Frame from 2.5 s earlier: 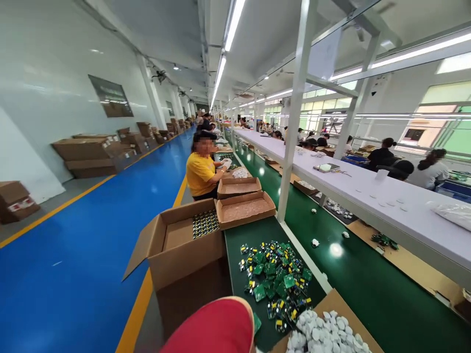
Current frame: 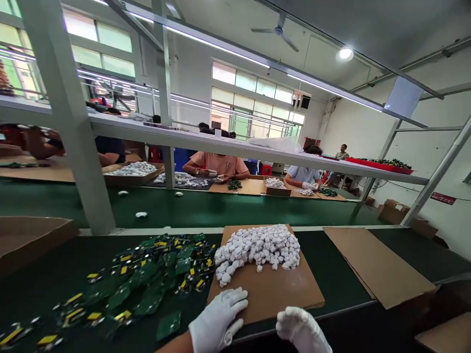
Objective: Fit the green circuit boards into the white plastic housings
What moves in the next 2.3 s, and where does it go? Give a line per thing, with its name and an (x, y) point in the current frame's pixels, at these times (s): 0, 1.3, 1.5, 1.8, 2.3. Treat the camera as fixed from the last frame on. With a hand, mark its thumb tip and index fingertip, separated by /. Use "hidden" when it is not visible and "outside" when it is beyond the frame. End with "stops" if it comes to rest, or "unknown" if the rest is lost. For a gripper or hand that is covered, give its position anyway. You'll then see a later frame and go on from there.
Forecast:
green circuit board: (169, 325) (168, 327) (181, 291) (236, 268) (241, 278)
left hand: (238, 324)/(250, 307) (170, 336)/(175, 312) (187, 294)/(190, 287) (229, 266)/(242, 267) (237, 279)/(248, 268)

